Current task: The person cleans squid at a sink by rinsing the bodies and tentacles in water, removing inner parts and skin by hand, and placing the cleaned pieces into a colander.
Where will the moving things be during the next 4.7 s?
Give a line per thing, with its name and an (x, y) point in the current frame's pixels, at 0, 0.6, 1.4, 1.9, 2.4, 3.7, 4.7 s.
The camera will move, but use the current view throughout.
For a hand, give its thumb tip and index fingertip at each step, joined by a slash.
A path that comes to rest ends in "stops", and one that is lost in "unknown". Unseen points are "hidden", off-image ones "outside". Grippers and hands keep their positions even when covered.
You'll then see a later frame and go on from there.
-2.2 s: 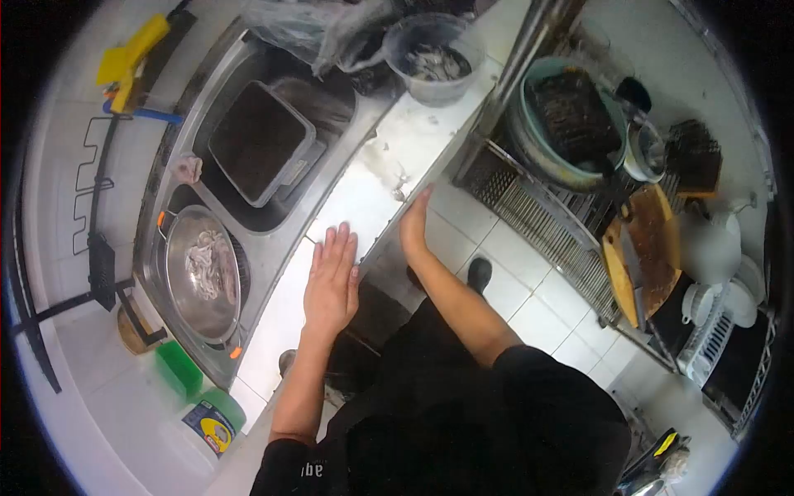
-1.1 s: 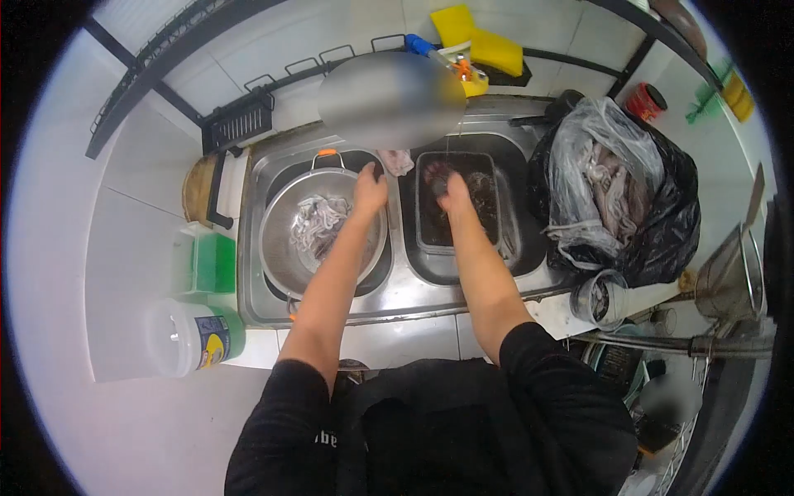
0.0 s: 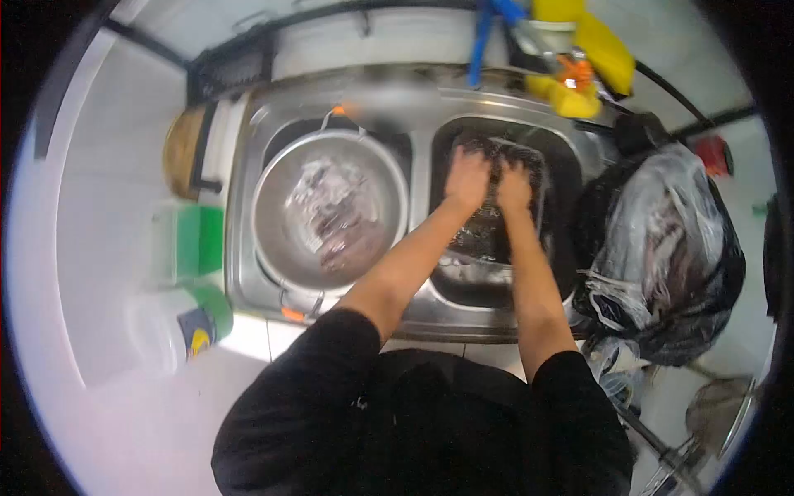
pale pink squid body: hidden (499, 173) (521, 240) (484, 232) (477, 235) (489, 195) (495, 169)
left hand: (483, 174)/(488, 161) (504, 191)/(492, 192) (509, 265)/(512, 216) (459, 185)/(484, 190) (441, 183)/(457, 188) (447, 161)/(456, 158) (486, 148)/(485, 142)
right hand: (498, 171)/(505, 159) (494, 196)/(497, 183) (515, 247)/(515, 240) (494, 292)/(495, 272) (511, 263)/(485, 243) (519, 212)/(509, 208) (516, 183)/(507, 176)

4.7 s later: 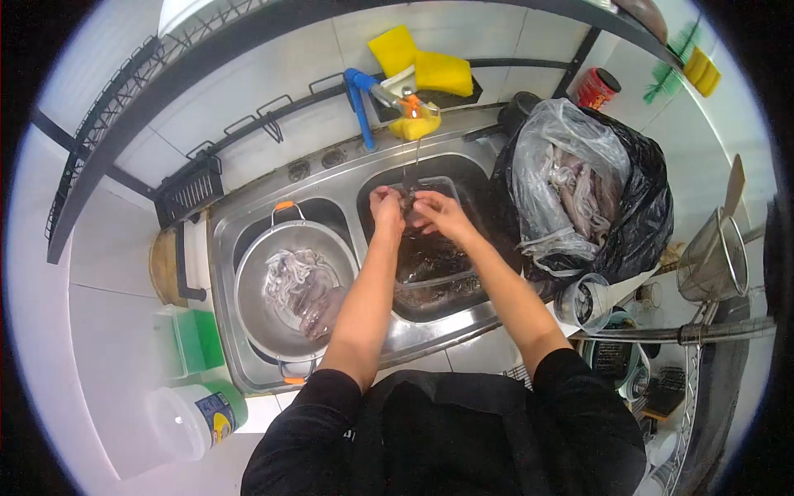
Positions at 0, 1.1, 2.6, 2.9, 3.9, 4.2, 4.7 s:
pale pink squid body: (407, 203) (411, 190) (413, 167) (397, 180) (404, 173) (413, 184) (411, 190)
left hand: (396, 192)/(394, 188) (432, 107)/(429, 85) (388, 150)/(377, 148) (390, 172)/(383, 167) (366, 156)/(387, 154) (376, 147)/(397, 161) (382, 159)/(390, 168)
right hand: (420, 204)/(414, 203) (412, 178)/(404, 171) (430, 163)/(414, 168) (412, 164)/(404, 167) (412, 199)/(406, 186) (416, 198)/(404, 184) (414, 198)/(398, 185)

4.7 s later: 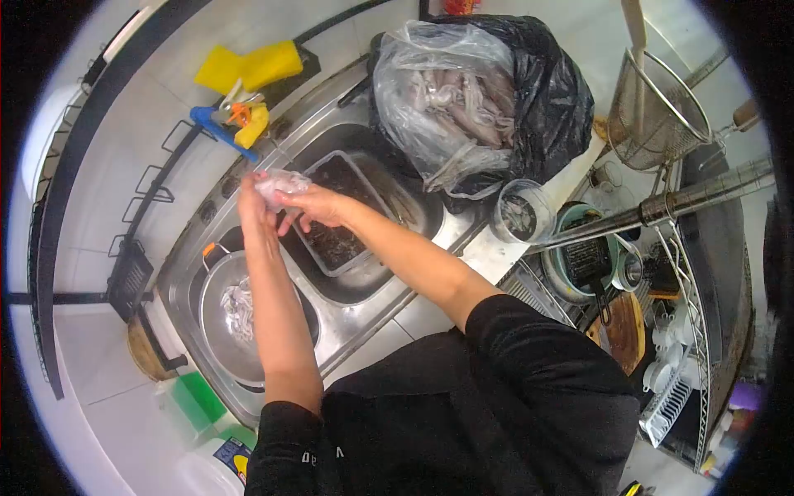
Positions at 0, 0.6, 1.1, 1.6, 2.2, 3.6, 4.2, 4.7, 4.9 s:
pale pink squid body: (283, 187) (283, 209) (282, 216) (280, 217) (288, 215) (282, 175) (269, 320) (259, 352) (259, 352)
left hand: (250, 172)/(261, 176) (248, 198)/(261, 193) (249, 207)/(259, 200) (242, 221)/(255, 207) (261, 215)/(273, 200) (274, 182)/(268, 171) (253, 329)/(248, 323) (294, 236)/(298, 231) (313, 200)/(319, 207)
right hand: (277, 197)/(267, 190) (280, 205)/(278, 218) (297, 200)/(289, 221) (357, 204)/(362, 220) (493, 180)/(512, 188) (294, 156)/(290, 158) (339, 224)/(340, 213) (346, 200)/(342, 193) (344, 206)/(332, 198)

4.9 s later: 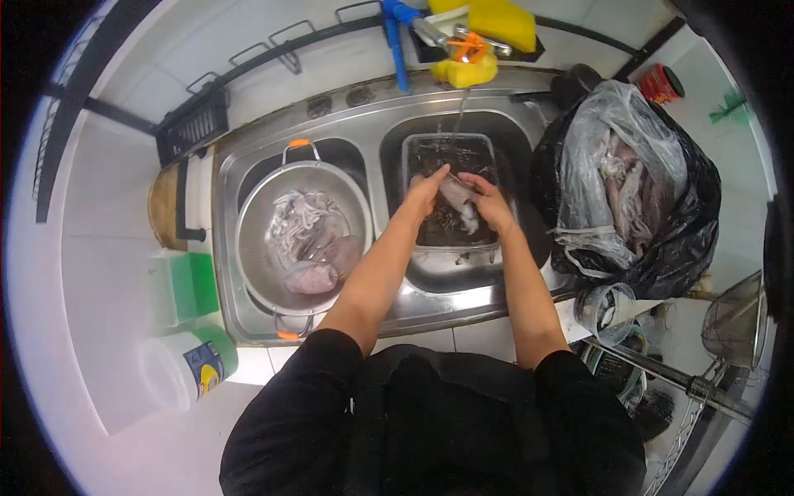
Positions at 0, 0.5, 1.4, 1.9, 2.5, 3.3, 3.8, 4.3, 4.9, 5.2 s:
brownish squid body: (454, 192) (449, 172) (432, 182) (428, 184) (419, 182) (421, 200) (405, 195) (414, 194) (404, 192) (405, 197)
squid head with tentacles: (469, 217) (469, 205) hidden hidden (449, 230) (451, 239) (452, 244) (451, 250) (450, 260) (449, 267)
left hand: (443, 169)/(439, 176) (433, 145)/(441, 149) (385, 163)/(393, 162) (386, 167)/(398, 166) (376, 154)/(392, 154) (371, 160)/(385, 166) (368, 167)/(385, 174) (362, 157)/(383, 171) (356, 150)/(372, 164) (365, 148)/(377, 166)
right hand: (468, 194)/(460, 178) (463, 184)/(459, 170) (446, 201)/(441, 192) (450, 205)/(434, 196) (433, 221)/(417, 201) (454, 241)/(431, 221) (435, 237)/(420, 226) (434, 245)/(414, 217) (398, 259)/(387, 200) (394, 261)/(381, 201)

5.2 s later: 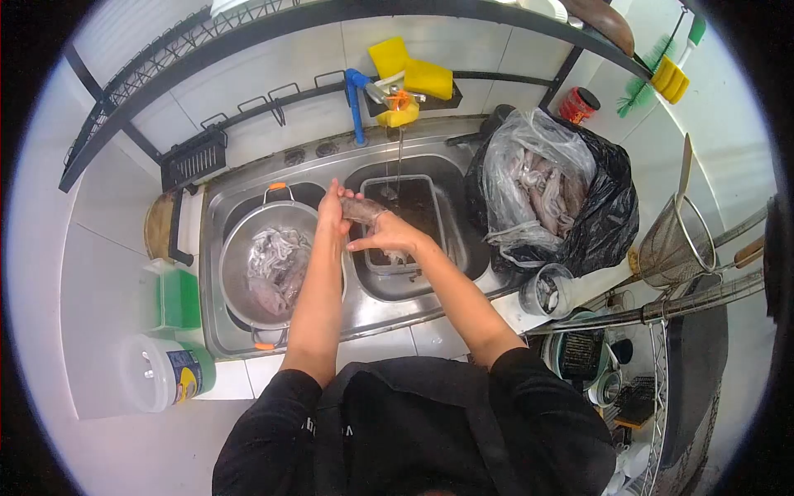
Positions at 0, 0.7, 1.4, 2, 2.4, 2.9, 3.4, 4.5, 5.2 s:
brownish squid body: (361, 211) (360, 224) (359, 227) (363, 232) (374, 229) (372, 248) (371, 275) (363, 282) (365, 256)
squid head with tentacles: (396, 255) (392, 258) (386, 263) (392, 268) (404, 267) (401, 283) (412, 294) (425, 288) (446, 250)
left hand: (332, 179)/(340, 192) (330, 191)/(338, 200) (337, 204)/(343, 208) (337, 208)/(344, 212) (349, 206)/(346, 200) (373, 265)/(388, 242) (359, 290)/(385, 254) (352, 281)/(380, 265) (355, 267)/(370, 243)
right hand: (354, 252)/(343, 209) (353, 248)/(349, 234) (356, 249)/(347, 235) (373, 255)/(365, 250) (388, 251)/(376, 245) (381, 273)/(376, 271) (397, 292)/(383, 291) (400, 271)/(385, 285) (424, 240)/(406, 258)

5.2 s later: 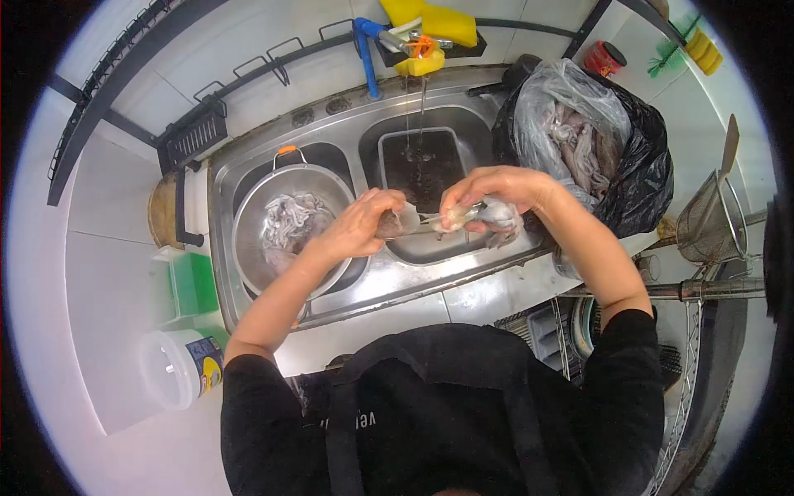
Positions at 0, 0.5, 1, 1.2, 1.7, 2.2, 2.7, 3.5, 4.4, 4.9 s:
brownish squid body: (396, 222) (368, 228) (357, 132) (357, 132) (348, 136) stops
squid head with tentacles: (493, 216) (515, 178) (452, 192) (450, 189) (443, 185) (426, 190) (431, 183) (434, 189) (567, 196) (592, 218)
left hand: (384, 234)/(401, 207) (383, 236)/(360, 203) (352, 138)/(354, 118) (356, 144)/(351, 119) (441, 199)/(442, 198) (421, 194)/(427, 187) (435, 189)/(436, 186) (440, 195)/(433, 198) (569, 178)/(555, 179) (594, 209)/(584, 201)
right hand: (468, 204)/(446, 225) (499, 154)/(464, 176) (444, 163)/(434, 158) (455, 153)/(444, 151) (464, 167)/(461, 153) (449, 193)/(444, 185) (450, 194)/(451, 184) (445, 201)/(450, 200) (579, 197)/(558, 193) (601, 241)/(594, 246)

